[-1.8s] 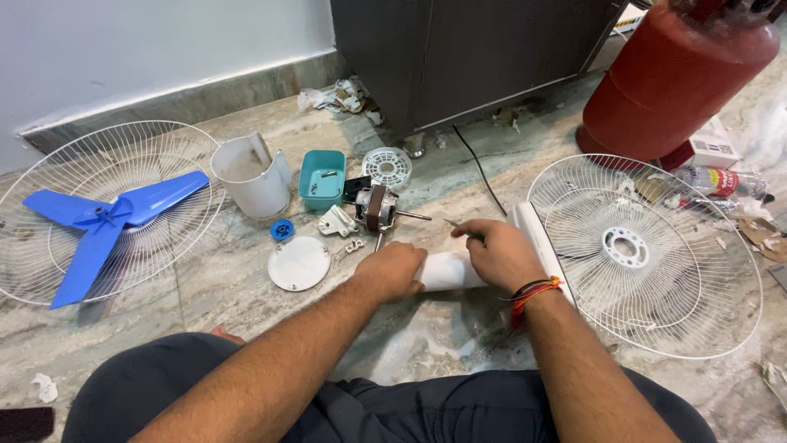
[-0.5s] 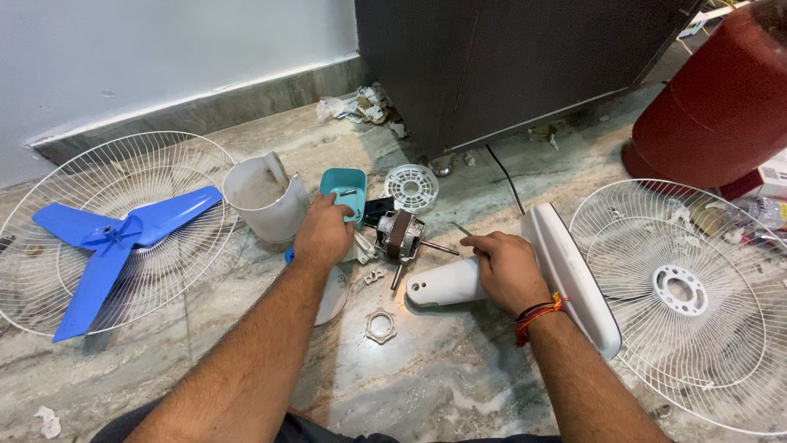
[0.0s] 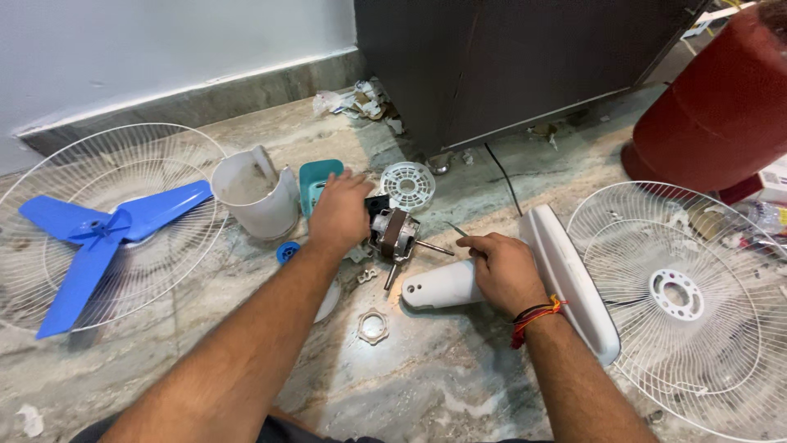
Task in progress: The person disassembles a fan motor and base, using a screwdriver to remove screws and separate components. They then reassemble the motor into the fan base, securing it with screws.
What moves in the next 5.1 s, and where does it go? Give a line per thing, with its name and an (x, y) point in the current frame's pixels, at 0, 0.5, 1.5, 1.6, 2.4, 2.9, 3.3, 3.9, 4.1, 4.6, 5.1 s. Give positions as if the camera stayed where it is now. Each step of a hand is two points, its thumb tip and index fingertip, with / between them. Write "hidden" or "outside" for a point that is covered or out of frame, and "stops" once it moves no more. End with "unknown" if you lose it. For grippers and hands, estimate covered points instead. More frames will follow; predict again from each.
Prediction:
white fan stand with black-bottomed base: (531, 278) (530, 278) (504, 299) (509, 297) (523, 279) (509, 247) (505, 246) (515, 254) (515, 254) (506, 249) (522, 236)
green-handled screwdriver: (469, 237) (469, 234) (488, 236) (488, 253) (546, 271) (531, 241) (532, 240) (468, 265) (455, 307) (463, 303) (463, 303)
metal fan motor: (395, 234) (395, 234) (395, 234) (395, 234) (402, 236) (374, 224) (370, 225) (368, 231) (368, 237) (367, 250) (367, 250)
small black plastic motor part: (376, 206) (378, 186) (485, 236) stops
left hand: (357, 211)/(370, 183) (369, 202)/(378, 178) (393, 281)/(400, 264) (399, 312)/(404, 289) (396, 269)/(424, 244) (370, 247)/(394, 227) (399, 258)/(405, 226) (395, 257)/(405, 234) (388, 256)/(399, 236) (406, 295)/(418, 247) (406, 262)/(409, 225)
right hand: (480, 255)/(461, 242) (481, 252)/(463, 238) (481, 239)/(484, 233) (481, 258)/(486, 246) (544, 276)/(553, 265) (528, 251)/(533, 238) (526, 252)/(527, 241) (471, 274)/(481, 266) (476, 316)/(481, 314) (475, 290)/(480, 282) (559, 285)/(588, 258)

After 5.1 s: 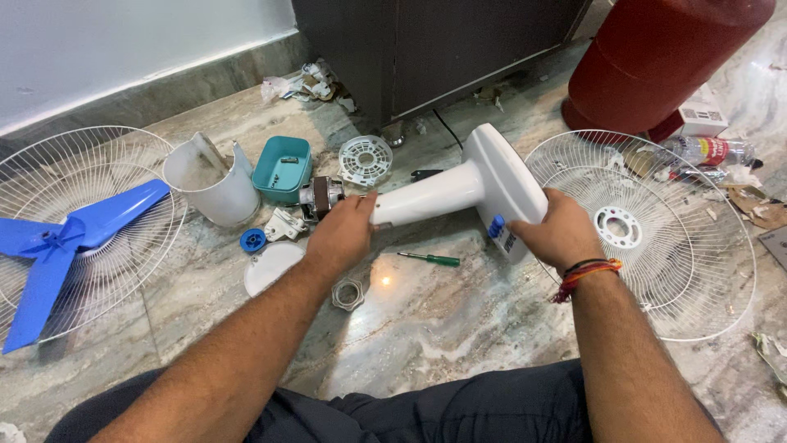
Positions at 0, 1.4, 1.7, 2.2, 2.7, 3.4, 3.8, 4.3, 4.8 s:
white fan stand with black-bottomed base: (472, 187) (441, 186) (430, 188) (449, 206) (463, 227) (448, 236) (438, 218) (441, 215) (445, 213)
green-handled screwdriver: (430, 258) (430, 258) (430, 258) (483, 254) (549, 248) (507, 254) (499, 234) (448, 222) (425, 228)
left hand: (373, 227)/(372, 193) (394, 235)/(390, 197) (383, 219)/(378, 191) (431, 235)/(426, 202) (452, 251)/(441, 215) (411, 232)/(404, 198) (394, 217)/(378, 180) (396, 215)/(395, 179) (403, 214)/(411, 183)
right hand: (508, 225)/(532, 199) (503, 204)/(496, 218) (493, 219)/(489, 227) (450, 271)/(453, 263) (559, 242)/(547, 251) (518, 239)/(520, 229) (506, 219)/(509, 205) (459, 223)/(451, 218) (433, 226)/(419, 233)

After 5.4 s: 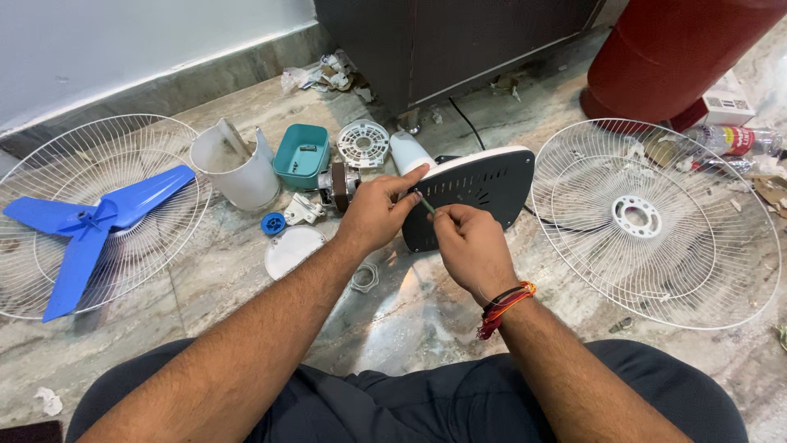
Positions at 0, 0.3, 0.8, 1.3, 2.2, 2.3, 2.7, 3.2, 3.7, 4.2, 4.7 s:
right hand: (439, 215)/(432, 223) (439, 216)/(437, 218) (441, 205)/(419, 213) (424, 216)/(430, 223) (431, 211)/(433, 205) (431, 210)/(431, 209) (436, 209)/(416, 209) (426, 212)/(427, 215) (428, 209)/(416, 215) (425, 211)/(429, 222) (428, 205)/(420, 211)

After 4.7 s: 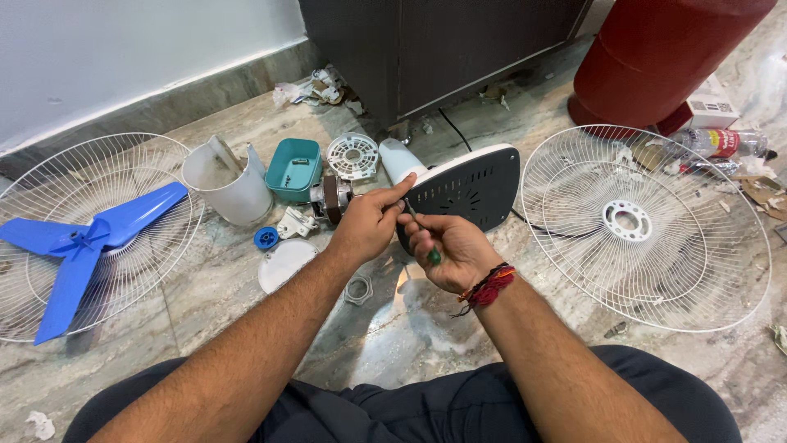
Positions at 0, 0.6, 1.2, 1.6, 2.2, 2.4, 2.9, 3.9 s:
green-handled screwdriver: (421, 229) (422, 222) (424, 231) (421, 233) (422, 238) (423, 237) (439, 234) (459, 212)
right hand: (420, 215)/(412, 221) (415, 225)/(423, 219) (415, 213)/(413, 216) (410, 210)/(415, 220) (409, 216)/(416, 216) (405, 218)/(416, 217) (421, 203)/(419, 212) (427, 197)/(427, 199)

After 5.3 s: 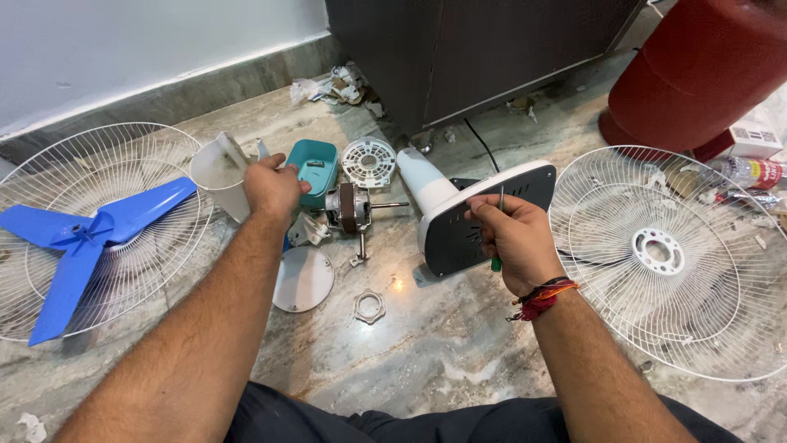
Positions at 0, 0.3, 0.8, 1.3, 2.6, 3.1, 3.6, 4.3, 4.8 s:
white fan stand with black-bottomed base: (470, 212) (470, 212) (465, 214) (452, 236) (445, 228) stops
green-handled screwdriver: (498, 229) (494, 228) (545, 236) (552, 246) (526, 237) (530, 240) (523, 240) stops
left hand: (296, 167)/(289, 158) (328, 167)/(327, 162) (416, 224)/(424, 182) (458, 228)/(464, 173) (510, 213)/(527, 198) (511, 212)/(526, 200) (511, 209)/(529, 199) (516, 207)/(528, 197) (519, 210)/(526, 197)
right hand: (476, 207)/(473, 209) (481, 221)/(470, 208) (528, 239)/(533, 223) (550, 258)/(539, 245) (535, 241)/(514, 248) (525, 233)/(518, 234) (529, 229)/(515, 230) (529, 233)/(511, 235) (524, 234)/(514, 233)

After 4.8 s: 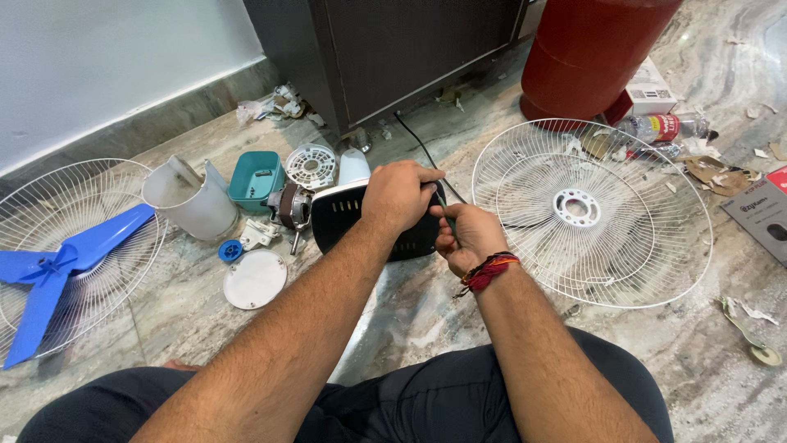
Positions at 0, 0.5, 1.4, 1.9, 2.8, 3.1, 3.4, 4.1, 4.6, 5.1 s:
green-handled screwdriver: (449, 219) (441, 210) (442, 223) (443, 228) (444, 231) (464, 238) (452, 239) (439, 240) stops
left hand: (435, 188)/(441, 178) (432, 188)/(443, 179) (430, 187)/(441, 177) (430, 187)/(442, 177) (428, 188)/(441, 178) (416, 191)/(434, 167) (363, 202)/(383, 177) stops
right hand: (446, 210)/(437, 211) (436, 212)/(443, 210) (440, 201)/(436, 209) (438, 198)/(435, 202) (438, 205)/(438, 209) (450, 189)/(451, 204) (436, 184)/(434, 198) (431, 186)/(432, 197) (427, 187)/(436, 188) (433, 183)/(430, 197)

